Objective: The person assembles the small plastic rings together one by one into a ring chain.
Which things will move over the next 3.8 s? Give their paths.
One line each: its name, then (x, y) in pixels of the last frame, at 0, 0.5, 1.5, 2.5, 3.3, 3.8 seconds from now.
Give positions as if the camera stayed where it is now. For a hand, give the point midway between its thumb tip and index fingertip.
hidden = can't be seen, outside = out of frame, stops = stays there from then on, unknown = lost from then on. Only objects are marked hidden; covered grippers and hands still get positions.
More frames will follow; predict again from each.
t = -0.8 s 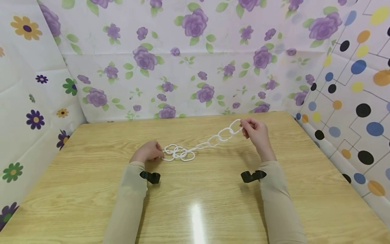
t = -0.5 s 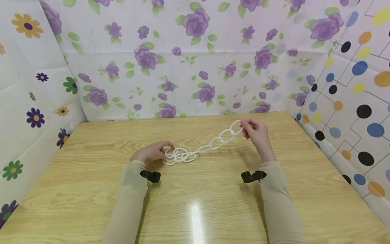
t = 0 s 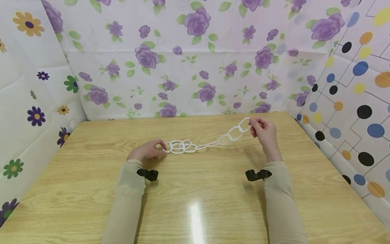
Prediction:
white plastic ring chain: (203, 146) (203, 153) (200, 146) (192, 144) stops
left hand: (165, 151) (165, 147) (149, 146) (137, 149) (137, 146) (137, 144)
right hand: (245, 121) (247, 121) (250, 128) (248, 141) (245, 145) (245, 144)

